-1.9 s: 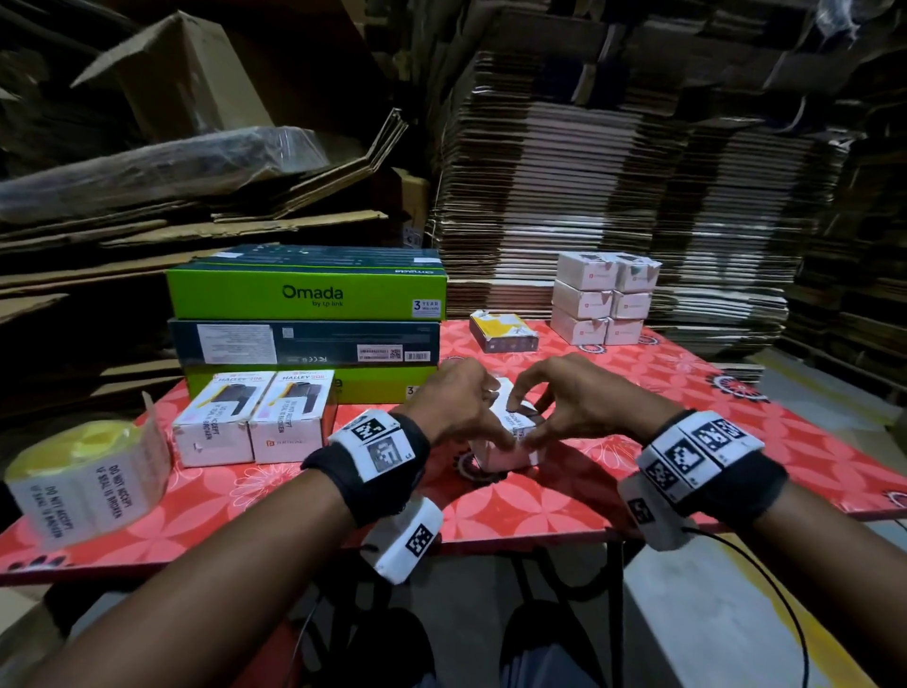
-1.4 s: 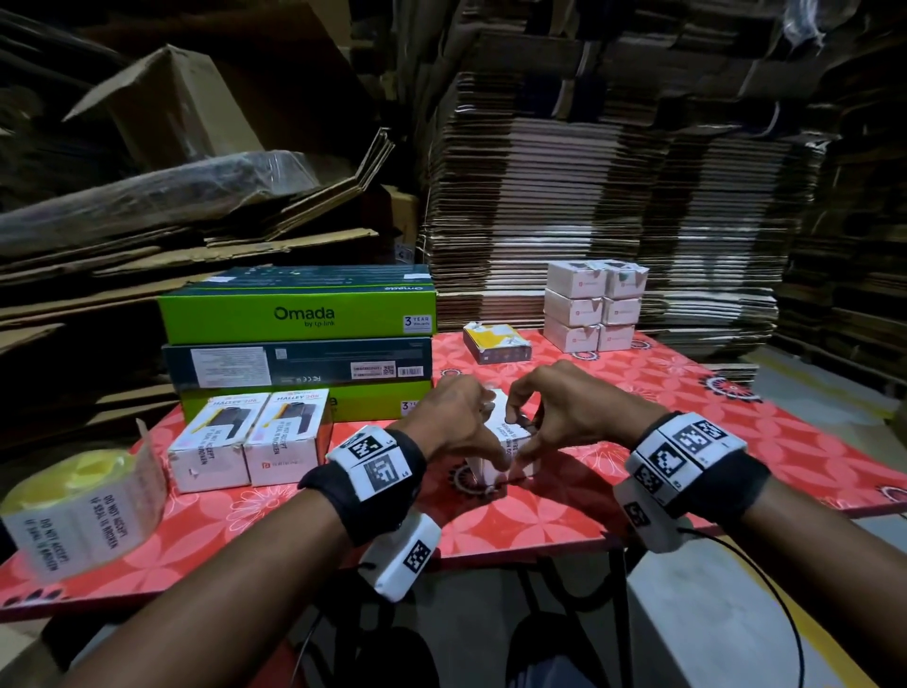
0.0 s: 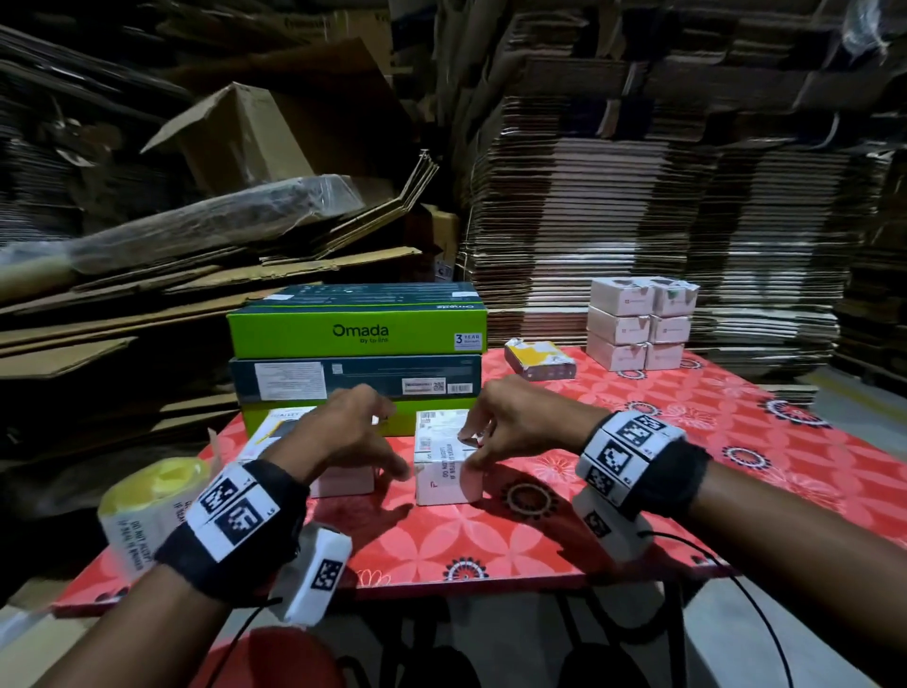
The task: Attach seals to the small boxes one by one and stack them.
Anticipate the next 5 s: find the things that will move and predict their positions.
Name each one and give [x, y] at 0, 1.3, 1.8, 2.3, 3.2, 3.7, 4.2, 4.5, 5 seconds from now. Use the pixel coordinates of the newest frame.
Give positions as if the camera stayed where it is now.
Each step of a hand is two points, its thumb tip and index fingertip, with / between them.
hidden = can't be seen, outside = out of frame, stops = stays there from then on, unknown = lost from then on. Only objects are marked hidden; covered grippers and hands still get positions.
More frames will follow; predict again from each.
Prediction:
small white box with barcode face: [446, 458] [403, 449] [406, 440] stops
small white box with charger picture: [621, 295] [621, 295] [621, 295] [621, 295] [628, 293] [623, 294] [617, 288] [613, 282] [599, 293]
left hand: [414, 471]/[394, 408] [377, 466]/[380, 434] [428, 436]/[427, 400] [574, 406]/[569, 375] [626, 327]/[615, 276] [618, 318]/[606, 289] [612, 308]/[602, 285] [609, 305]/[594, 282] [593, 315]/[570, 282]
right hand: [464, 462]/[474, 443] [424, 452]/[433, 435] [477, 431]/[464, 407] [615, 398]/[609, 384] [629, 314]/[644, 277] [624, 314]/[629, 284] [615, 317]/[624, 281] [613, 314]/[620, 275] [602, 323]/[604, 288]

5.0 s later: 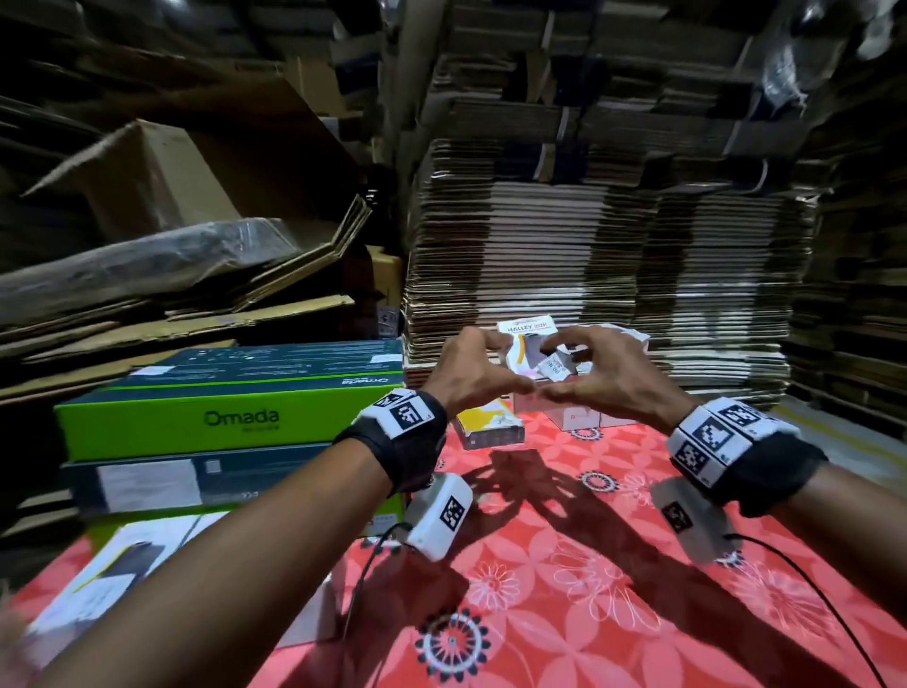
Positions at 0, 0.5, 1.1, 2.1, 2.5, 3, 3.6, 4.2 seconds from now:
small white box with charger picture: [534, 360] [487, 434] [455, 604] [449, 651] [448, 643] [448, 647] [451, 642] [452, 640]
white printed seal sticker: [553, 367] [514, 433] [484, 571] [447, 613] [462, 599] [460, 594] [459, 597] [471, 577]
left hand: [531, 384]/[506, 343] [489, 459]/[466, 411] [451, 612]/[424, 560] [442, 647]/[454, 539] [442, 643]/[455, 546] stops
right hand: [541, 395]/[542, 351] [494, 472]/[498, 412] [465, 626]/[465, 543] [465, 606]/[441, 607] [466, 594]/[460, 596] [470, 579]/[454, 578] [470, 596]/[472, 591] [479, 568]/[488, 586]

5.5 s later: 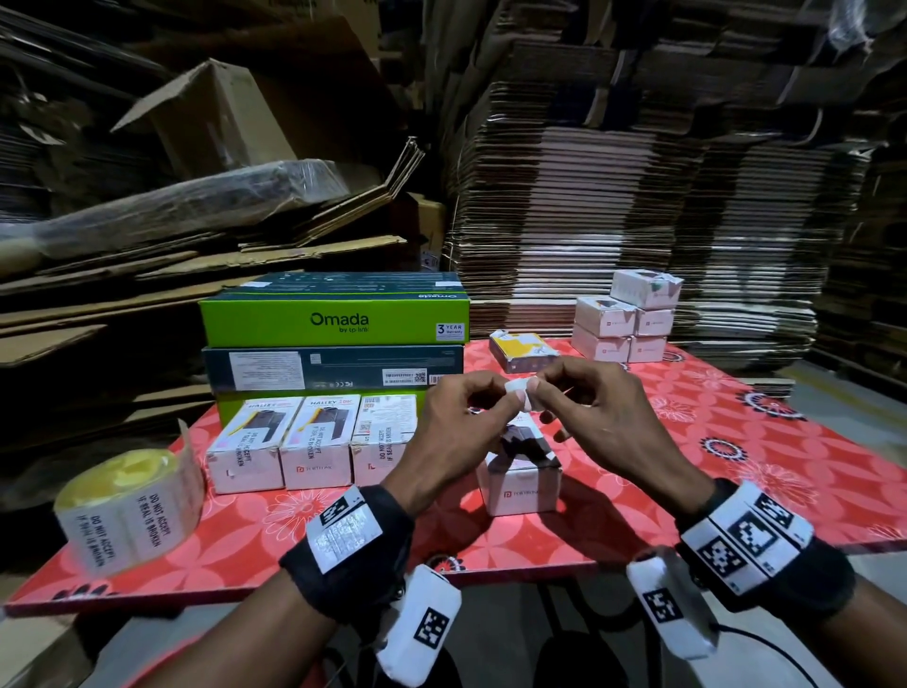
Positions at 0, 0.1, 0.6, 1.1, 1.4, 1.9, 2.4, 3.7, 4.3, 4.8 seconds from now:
white printed seal sticker: [522, 393] [520, 393] [522, 397] [522, 406] [523, 411] [526, 410] [527, 410] [540, 437] [534, 451] [532, 455]
left hand: [518, 391]/[520, 403] [517, 392]/[521, 395] [508, 402]/[523, 399] [509, 405]/[514, 416] [510, 406]/[521, 412] [533, 408]/[530, 410] [516, 414]/[530, 406] [519, 483]/[517, 440] [536, 487]/[539, 426] [528, 478]/[541, 442]
right hand: [533, 383]/[534, 398] [534, 383]/[533, 397] [535, 385]/[533, 400] [539, 393]/[533, 412] [532, 405]/[527, 406] [538, 409]/[533, 408] [548, 406]/[542, 407] [559, 452]/[550, 440] [553, 450]/[543, 446] [553, 461]/[544, 451]

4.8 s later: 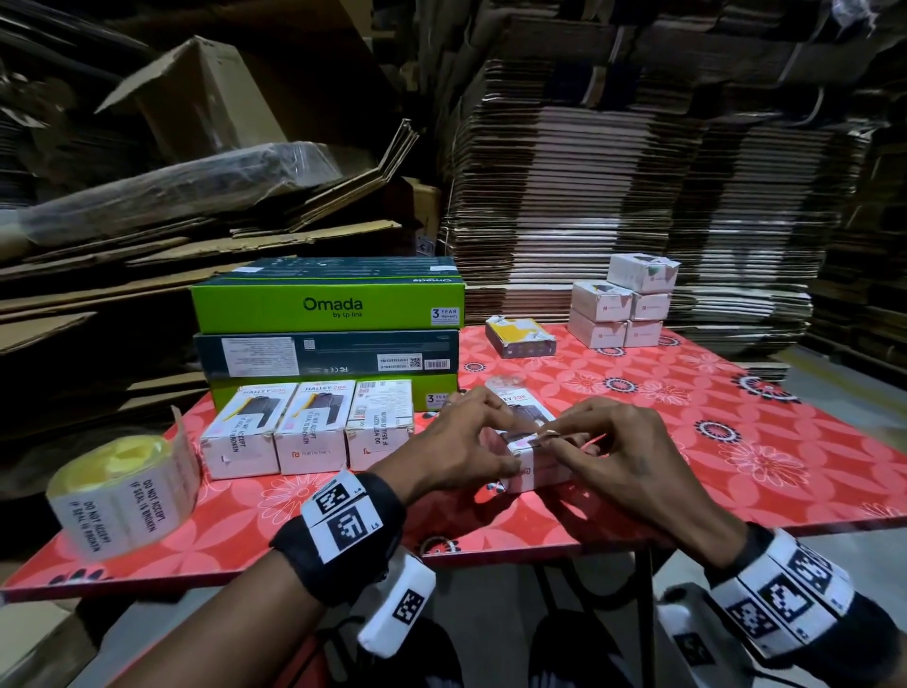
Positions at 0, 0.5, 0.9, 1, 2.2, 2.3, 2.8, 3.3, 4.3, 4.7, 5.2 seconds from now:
left hand: [523, 462]/[536, 426] [524, 461]/[541, 422] [519, 457]/[535, 420] [520, 458]/[537, 420] [511, 458]/[528, 418] [513, 459]/[529, 419] [510, 459]/[527, 419] [522, 462]/[526, 422] [508, 479]/[529, 421] [487, 463]/[525, 423] [526, 458]/[524, 417]
right hand: [548, 444]/[539, 434] [554, 471]/[544, 461] [547, 482]/[528, 475] [546, 488]/[520, 480] [546, 452]/[541, 432] [560, 450]/[542, 431] [556, 451]/[541, 433] [557, 461]/[543, 436] [562, 466]/[545, 437] [511, 479]/[544, 438] [532, 467]/[547, 433]

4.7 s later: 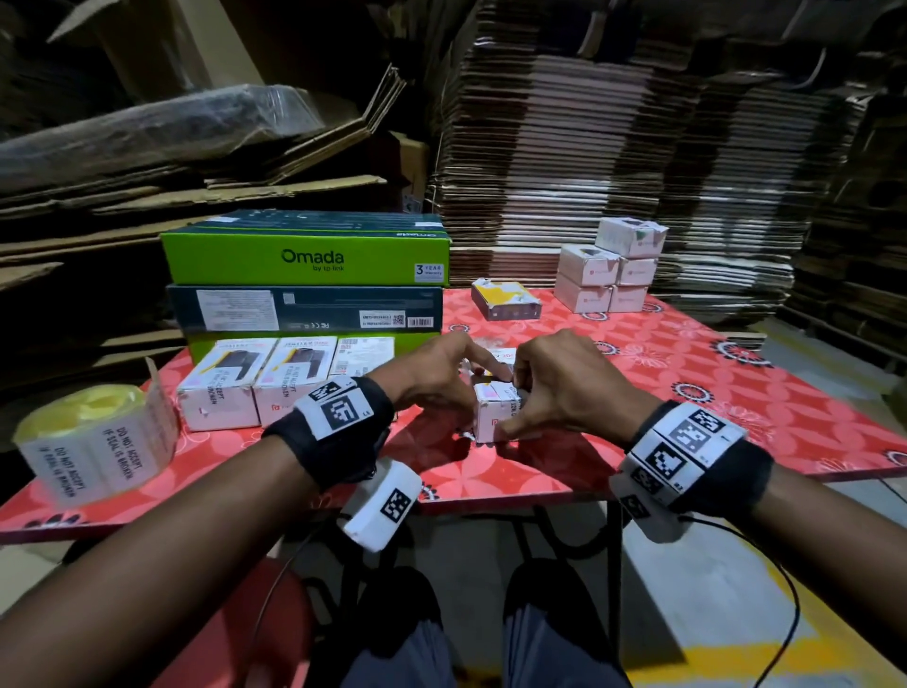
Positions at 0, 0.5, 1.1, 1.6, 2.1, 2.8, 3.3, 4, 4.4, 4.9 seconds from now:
white printed seal sticker: [497, 400] [509, 399] [510, 401] [508, 398] [500, 401] [505, 403] [490, 403] [496, 402] [496, 399] [516, 402]
left hand: [467, 418]/[506, 380] [507, 414]/[506, 374] [509, 424]/[501, 374] [502, 420]/[498, 367] [491, 416]/[499, 367] [491, 418]/[494, 367] [488, 412]/[493, 366] [489, 416]/[492, 361] [489, 416]/[491, 360] [502, 396]/[492, 365]
right hand: [490, 433]/[525, 394] [512, 422]/[527, 389] [518, 426]/[524, 387] [529, 395]/[519, 377] [512, 376]/[505, 382] [517, 373]/[507, 383] [493, 378]/[499, 388] [503, 374]/[498, 388] [506, 374]/[502, 387] [512, 359]/[508, 360]

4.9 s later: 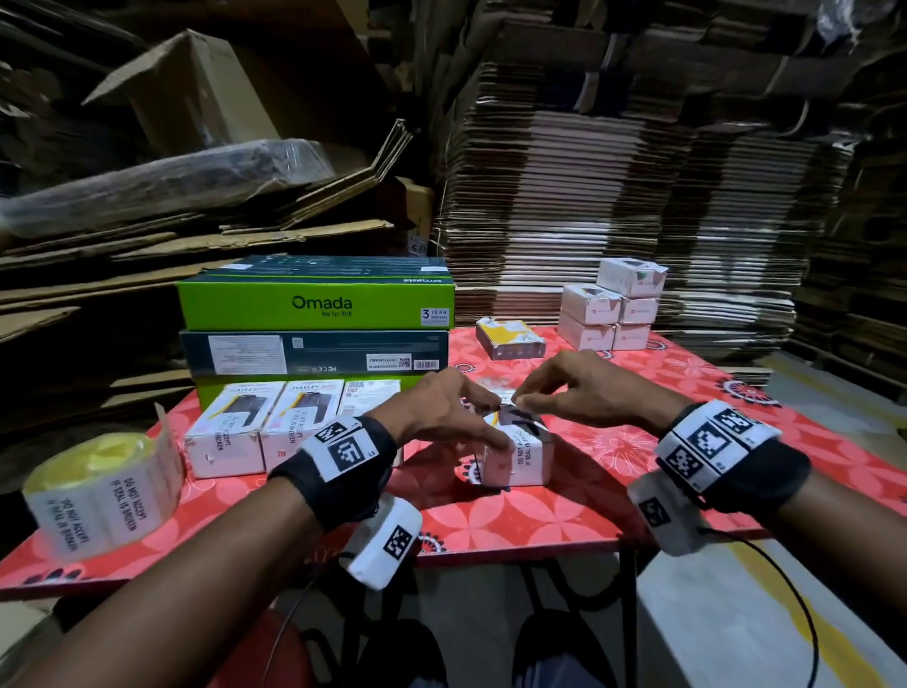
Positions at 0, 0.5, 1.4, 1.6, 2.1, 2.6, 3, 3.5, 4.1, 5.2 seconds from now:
small white box with charger picture: [513, 443] [515, 442] [521, 442] [520, 442] [521, 440] [517, 442] [515, 442] [512, 435] [454, 434] [427, 423]
white printed seal sticker: [523, 447] [522, 447] [525, 448] [523, 448] [523, 447] [523, 448] [520, 448] [522, 438] [457, 440] [436, 427]
left hand: [509, 442]/[498, 408] [511, 420]/[498, 408] [517, 471]/[501, 419] [501, 463]/[498, 426] [508, 473]/[489, 423] [506, 426]/[494, 426] [506, 416]/[493, 417] [516, 444]/[496, 412] [438, 448]/[420, 396] [353, 455]/[360, 401]
right hand: [518, 403]/[514, 404] [515, 424]/[530, 425] [531, 420]/[529, 426] [539, 426]/[529, 420] [534, 474]/[536, 427] [520, 421]/[534, 422] [515, 409]/[534, 411] [527, 451]/[515, 399] [469, 448]/[463, 398] [438, 438]/[447, 416]

